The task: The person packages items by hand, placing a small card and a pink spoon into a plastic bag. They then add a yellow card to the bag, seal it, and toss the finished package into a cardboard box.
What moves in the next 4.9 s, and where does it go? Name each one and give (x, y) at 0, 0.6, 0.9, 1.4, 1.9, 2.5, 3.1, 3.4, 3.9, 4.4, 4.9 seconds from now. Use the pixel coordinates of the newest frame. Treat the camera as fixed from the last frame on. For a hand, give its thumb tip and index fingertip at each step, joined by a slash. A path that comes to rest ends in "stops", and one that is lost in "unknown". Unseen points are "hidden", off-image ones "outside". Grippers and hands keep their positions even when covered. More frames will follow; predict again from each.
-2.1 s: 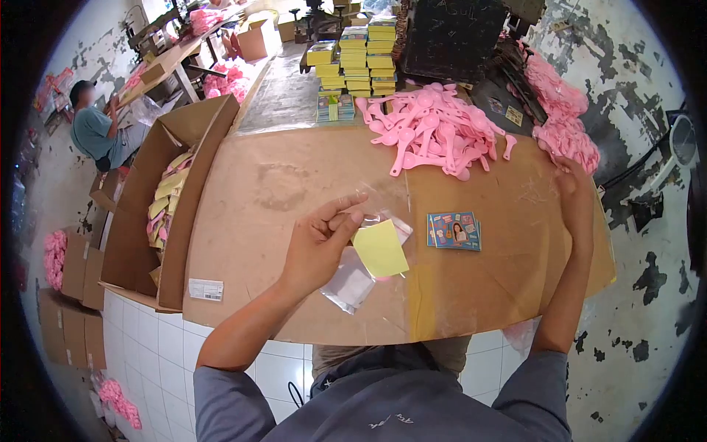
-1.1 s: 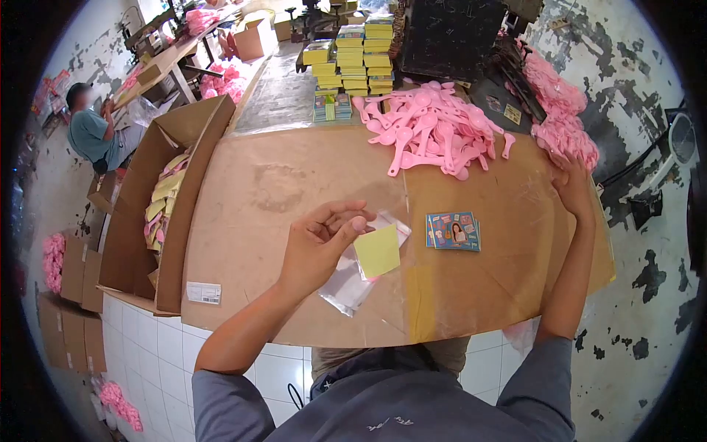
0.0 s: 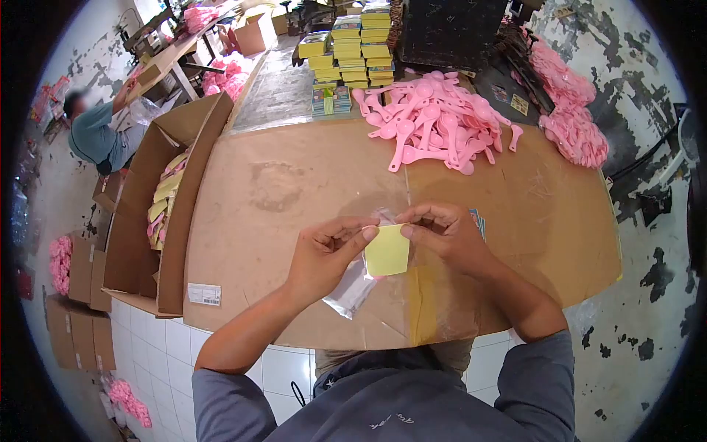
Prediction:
clear packet with yellow card and pink spoon: (386, 250) (391, 257) (394, 260) (395, 255) (353, 196) hidden hidden hidden hidden hidden hidden
clear plastic bag: hidden hidden hidden hidden hidden (365, 262) (358, 256) (368, 258) (388, 252) (373, 250) (369, 248)
blue picture card with yellow back: (455, 234) (455, 234) (455, 234) (455, 234) (455, 234) (459, 228) (409, 261) (422, 218) (399, 250) (367, 259) (363, 256)
left hand: (370, 233)/(377, 223) (368, 235)/(376, 223) (365, 240)/(375, 229) (369, 236)/(379, 222) (313, 211)/(322, 196) (362, 237)/(356, 223) (352, 221)/(350, 209) (369, 238)/(366, 214) (381, 254)/(382, 220) (370, 237)/(372, 215) (368, 233)/(370, 212)
right hand: (405, 230)/(398, 221) (411, 227)/(401, 221) (417, 230)/(405, 227) (411, 244)/(402, 216) (441, 217)/(432, 188) (465, 221)/(463, 210) (415, 253)/(406, 242) (429, 224)/(424, 204) (412, 242)/(401, 219) (433, 170)/(428, 156) (434, 205)/(424, 195)

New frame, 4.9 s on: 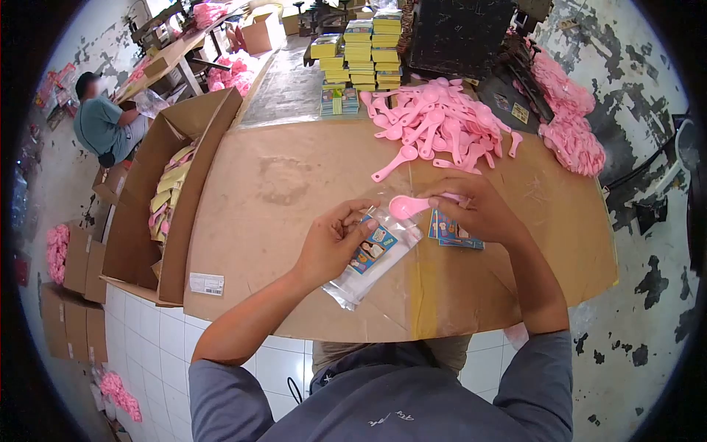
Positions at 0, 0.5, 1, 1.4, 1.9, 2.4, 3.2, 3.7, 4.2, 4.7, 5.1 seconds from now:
clear plastic bag: (374, 242) (376, 252) (371, 263) (376, 273) (392, 239) (390, 266) (386, 252) (390, 253) (397, 247) stops
blue picture card with yellow back: (370, 248) (370, 259) (368, 272) (373, 282) (381, 277) (391, 272) (386, 255) (391, 256) (397, 247) stops
pink plastic spoon: (425, 203) (426, 222) (396, 245) (377, 279) (397, 240) (380, 300) (385, 281) (390, 283) (396, 275) stops
left hand: (375, 226)/(377, 207) (378, 235)/(384, 220) (385, 241)/(392, 229) (381, 246)/(395, 230) (388, 258)/(400, 221) (380, 247)/(381, 215) (377, 233)/(382, 204) (378, 227)/(383, 208) (375, 229)/(382, 220) (371, 226)/(380, 220) (372, 226)/(380, 214)
right hand: (438, 202)/(429, 192) (433, 220)/(424, 215) (405, 230)/(388, 216) (404, 249)/(391, 235) (415, 226)/(407, 216) (399, 229)/(394, 210) (562, 183)/(560, 171) (430, 245)/(423, 210) (417, 224)/(408, 216) (424, 224)/(414, 222) (416, 239)/(406, 215)

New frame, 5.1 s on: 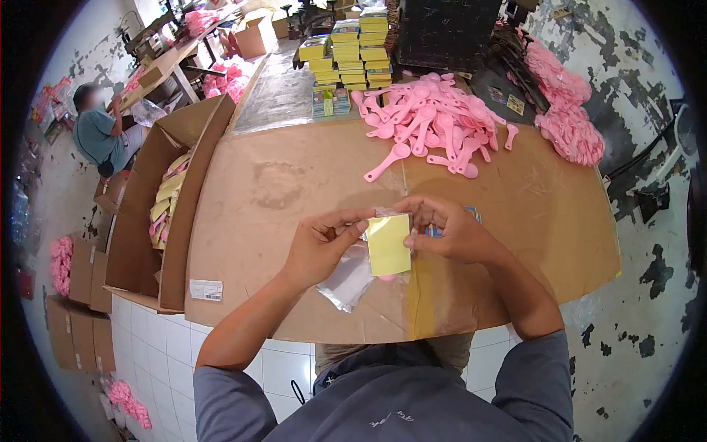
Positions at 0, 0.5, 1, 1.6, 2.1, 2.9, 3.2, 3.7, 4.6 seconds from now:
clear plastic bag: (389, 246) (347, 193) hidden hidden hidden hidden hidden hidden hidden
blue picture card with yellow back: (389, 244) (345, 190) hidden hidden hidden hidden hidden hidden hidden
pink plastic spoon: (387, 276) (360, 231) hidden hidden hidden hidden hidden hidden hidden
clear plastic bag: hidden hidden (367, 259) (361, 254) (367, 254) (364, 248) (364, 235) (371, 246) (366, 264)
blue picture card with yellow back: (449, 230) (449, 230) (456, 223) (412, 252) (421, 210) (354, 254) (353, 247) (362, 253) (350, 281)
pink plastic spoon: (389, 161) (389, 161) (389, 161) (389, 161) (389, 161) (389, 161) (383, 172) (402, 191) (358, 273)
left hand: (363, 227)/(372, 214) (318, 206)/(319, 187) (364, 233)/(357, 218) (356, 219)/(351, 212) (368, 230)/(363, 200) (362, 225)/(357, 197) (356, 218)/(354, 195) (370, 231)/(372, 205) (366, 232)/(376, 209)
right hand: (408, 238)/(398, 214) (430, 210)/(420, 186) (461, 218)/(456, 203) (416, 244)/(409, 235) (429, 205)/(424, 192) (393, 223)/(382, 217) (390, 176)/(376, 164) (401, 183)/(404, 145) (390, 240)/(381, 229)

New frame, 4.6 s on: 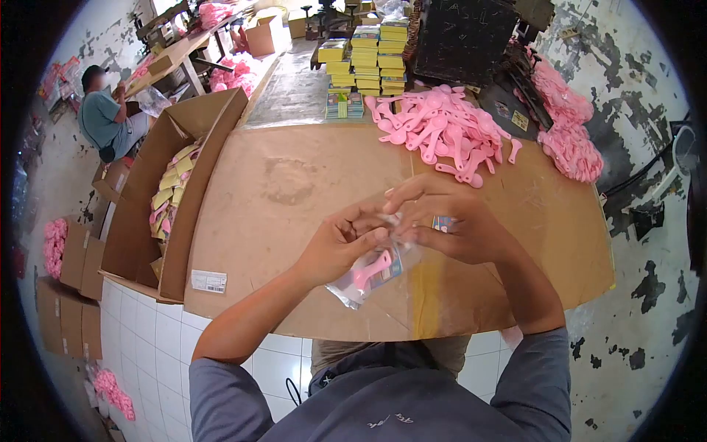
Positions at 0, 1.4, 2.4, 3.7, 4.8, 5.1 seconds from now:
clear plastic bag: (381, 261) (392, 261) (396, 250) (401, 256) hidden hidden
blue picture card with yellow back: (378, 271) (393, 264) (396, 251) (402, 255) hidden hidden
pink plastic spoon: (372, 270) (387, 293) (393, 281) (396, 286) hidden hidden
left hand: (383, 229)/(392, 209) (384, 242)/(390, 212) (381, 226)/(388, 219) (380, 235)/(389, 227) (333, 196)/(334, 183) (375, 235)/(366, 226)
right hand: (409, 237)/(401, 226) (511, 228)/(513, 227) (510, 183)/(506, 159) (425, 234)/(417, 227) (471, 222)/(466, 203) (469, 225)/(466, 211)

